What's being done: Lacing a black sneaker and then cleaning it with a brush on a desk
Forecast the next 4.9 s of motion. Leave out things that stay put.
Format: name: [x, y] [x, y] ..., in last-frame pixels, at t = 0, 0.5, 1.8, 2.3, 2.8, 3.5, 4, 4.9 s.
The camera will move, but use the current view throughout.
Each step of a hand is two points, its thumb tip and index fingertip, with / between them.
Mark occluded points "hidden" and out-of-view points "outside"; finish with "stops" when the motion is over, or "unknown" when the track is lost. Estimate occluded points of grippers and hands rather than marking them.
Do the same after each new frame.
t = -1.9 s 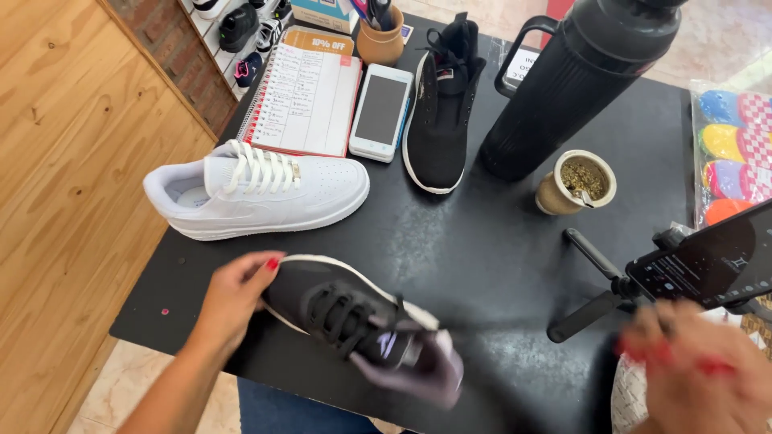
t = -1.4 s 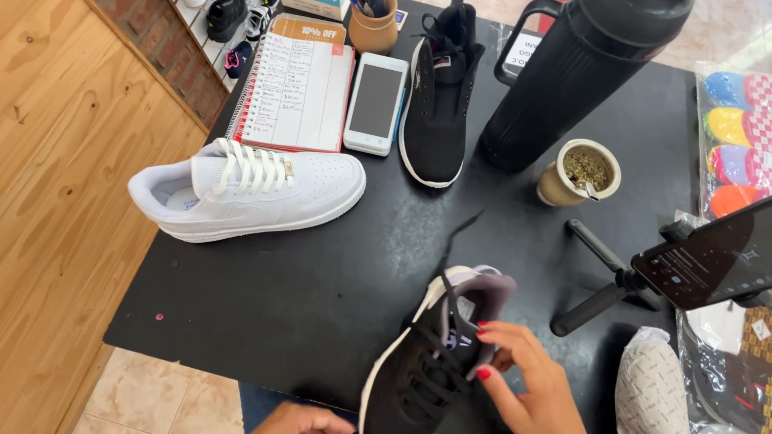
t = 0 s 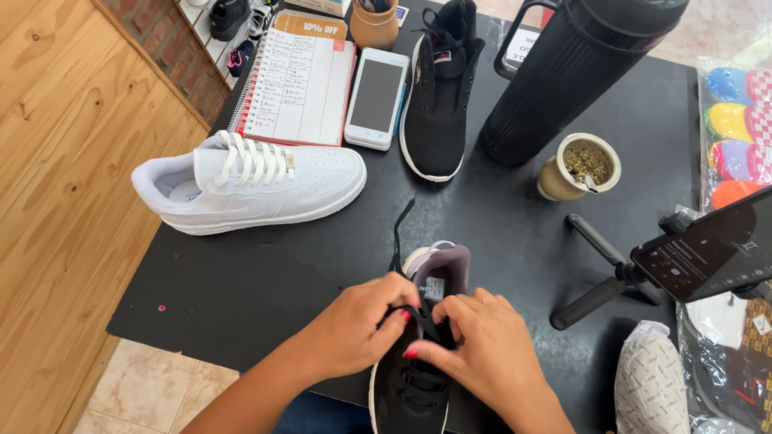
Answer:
black sneaker with lilac lining: [417, 344] [423, 347] [429, 347] [430, 350] [431, 346] [438, 341] [437, 332] [430, 351]
black shoelace: [417, 321] [438, 322] [438, 351] [438, 353] [439, 351] [450, 354] [453, 358] [450, 363]
left hand: [399, 315]/[412, 307] [418, 293]/[447, 266] [426, 350]/[423, 346] [414, 335]/[421, 339] [423, 352]/[412, 355] [436, 355]/[430, 361] [447, 363]/[447, 348] [440, 397]/[475, 327]
right hand: [408, 353]/[441, 330] [426, 339]/[466, 349] [462, 377]/[465, 345] [465, 356]/[465, 344] [465, 342]/[455, 335] [479, 347]/[479, 348] [467, 359]/[465, 357] [469, 369]/[477, 381]

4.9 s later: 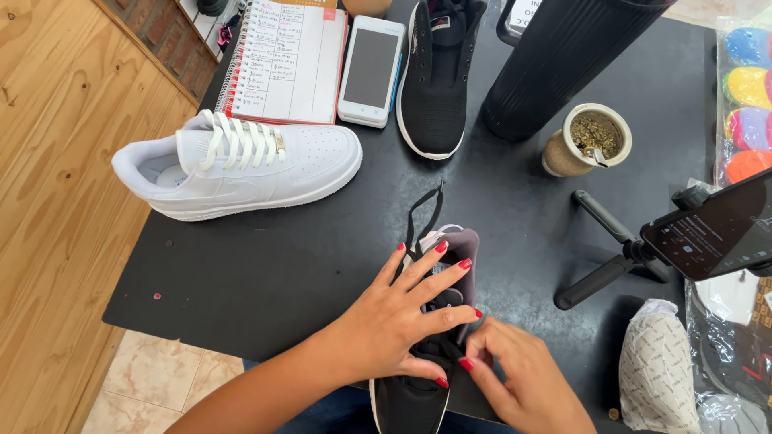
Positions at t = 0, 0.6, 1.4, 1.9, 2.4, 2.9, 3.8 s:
right hand: [469, 355]/[477, 367] [474, 345]/[466, 348] [462, 377]/[466, 380] [474, 338]/[503, 363] [479, 368]/[510, 377] [485, 330]/[498, 360] [481, 337]/[502, 361]

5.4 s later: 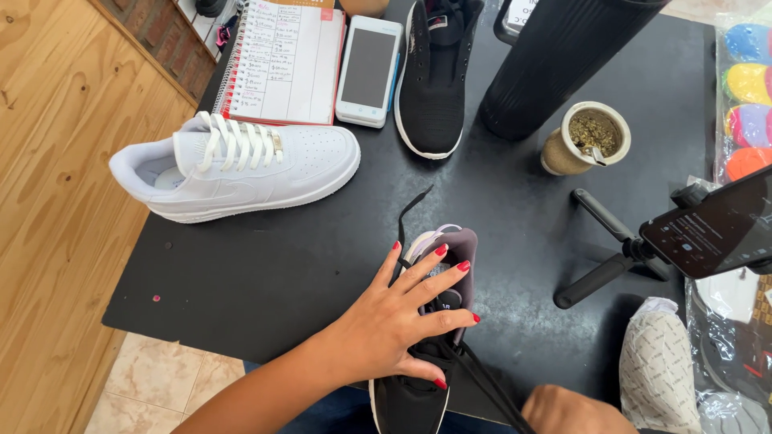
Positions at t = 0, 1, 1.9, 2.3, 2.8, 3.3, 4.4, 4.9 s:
black sneaker with lilac lining: [428, 340] [429, 339] [418, 333] [421, 330] [420, 332] [422, 332] [426, 325] [426, 319]
black shoelace: [468, 362] [464, 355] [416, 343] [419, 345] [419, 343] [410, 344] [422, 326] [405, 327]
left hand: [439, 385]/[472, 317] [440, 384]/[475, 313] [421, 330]/[383, 349] [409, 338]/[382, 357] [416, 331]/[381, 353] [392, 328]/[379, 357] [419, 310]/[405, 340] [356, 297]/[366, 334]
right hand: outside/[583, 426] [604, 413]/[620, 421] [437, 320]/[413, 317] [444, 308]/[410, 308] [440, 306]/[405, 308] [442, 305]/[407, 308] [422, 279]/[439, 294] [417, 278]/[430, 294]

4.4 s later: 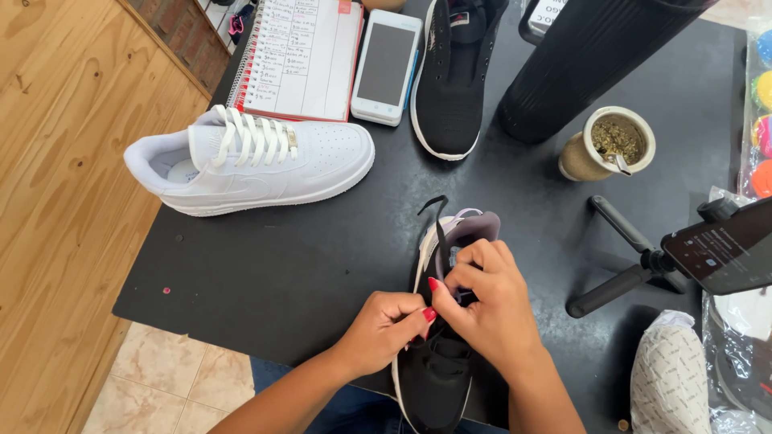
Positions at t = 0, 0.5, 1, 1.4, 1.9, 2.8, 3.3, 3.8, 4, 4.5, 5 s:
black shoelace: [434, 332] [418, 331] [427, 327] [416, 321] [423, 312] [444, 329] [447, 345] [420, 330] [421, 317] [451, 335] [462, 335]
left hand: [432, 314]/[417, 344] [370, 300]/[378, 337] [412, 342]/[377, 353] [404, 294]/[390, 315] [376, 316]/[344, 327] [411, 353]/[384, 365] [361, 335]/[397, 351] [360, 296]/[362, 308] [370, 264]/[363, 257] [449, 322]/[457, 310] [442, 309]/[457, 310]
right hand: [436, 284]/[454, 300] [431, 282]/[444, 299] [432, 281]/[443, 293] [450, 274]/[440, 295] [465, 281]/[433, 290] [515, 357]/[501, 360] [585, 306]/[550, 312] [471, 240]/[457, 229] [484, 301]/[477, 297] [461, 330]/[467, 326] [512, 346]/[511, 351]

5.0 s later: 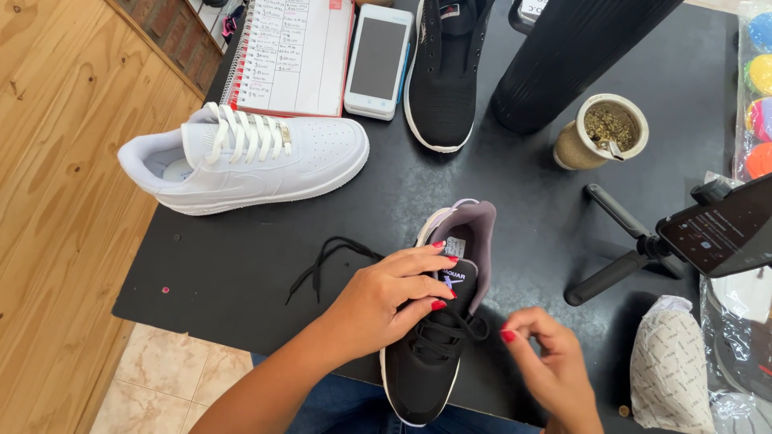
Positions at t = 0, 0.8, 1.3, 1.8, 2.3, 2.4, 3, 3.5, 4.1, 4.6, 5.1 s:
black shoelace: [456, 324] [463, 321] [457, 322] [466, 321] [446, 328] [448, 317] [466, 323] [479, 319] [449, 325] [470, 322] [442, 326]
left hand: [436, 300]/[451, 300] [435, 300]/[449, 300] [436, 300]/[450, 300] [434, 298]/[449, 299] [436, 299]/[451, 300] [435, 299]/[450, 299] [434, 298]/[449, 300] [433, 296]/[445, 297] outside/[447, 433] [432, 303]/[432, 309] [433, 315]/[424, 320]
right hand: [508, 335]/[507, 341] [527, 325]/[522, 331] [467, 334]/[476, 311] [549, 336]/[543, 339] [470, 336]/[478, 314] [458, 322]/[463, 307] [548, 356]/[543, 359] [566, 362]/[563, 359] [501, 337]/[484, 326] [574, 357]/[580, 347] [458, 325]/[468, 296]

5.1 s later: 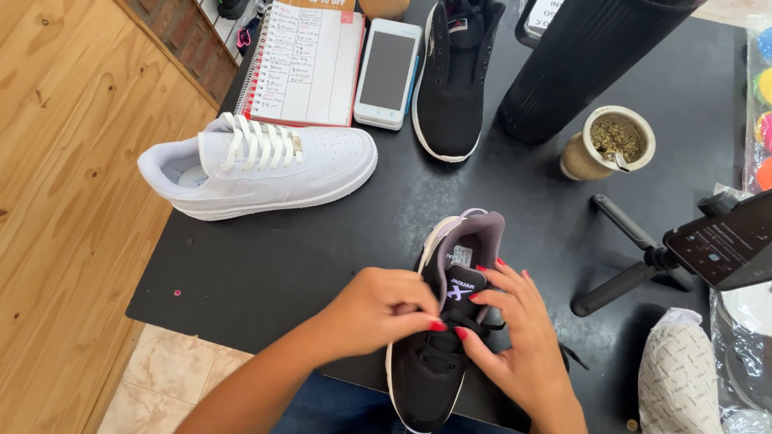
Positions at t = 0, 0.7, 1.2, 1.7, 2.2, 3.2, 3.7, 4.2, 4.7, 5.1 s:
black shoelace: [446, 330] [451, 327] [444, 328] [434, 321] [416, 307] [401, 306] [442, 338] [443, 337] [438, 354] [438, 346]
left hand: [437, 319]/[428, 324] [446, 312]/[446, 310] [448, 314]/[421, 304] [419, 324]/[389, 345] [326, 274]/[323, 300] [221, 263]/[239, 264] [360, 287]/[366, 264] [442, 301]/[407, 304] [444, 292]/[414, 301] [447, 292]/[417, 304]
right hand: [462, 331]/[472, 301] [459, 330]/[469, 298] [457, 331]/[467, 298] [457, 330]/[467, 298] [458, 331]/[468, 298] [471, 327]/[469, 292] [517, 336]/[521, 325] [432, 334]/[440, 329] [443, 373]/[444, 376] [409, 357]/[440, 348]

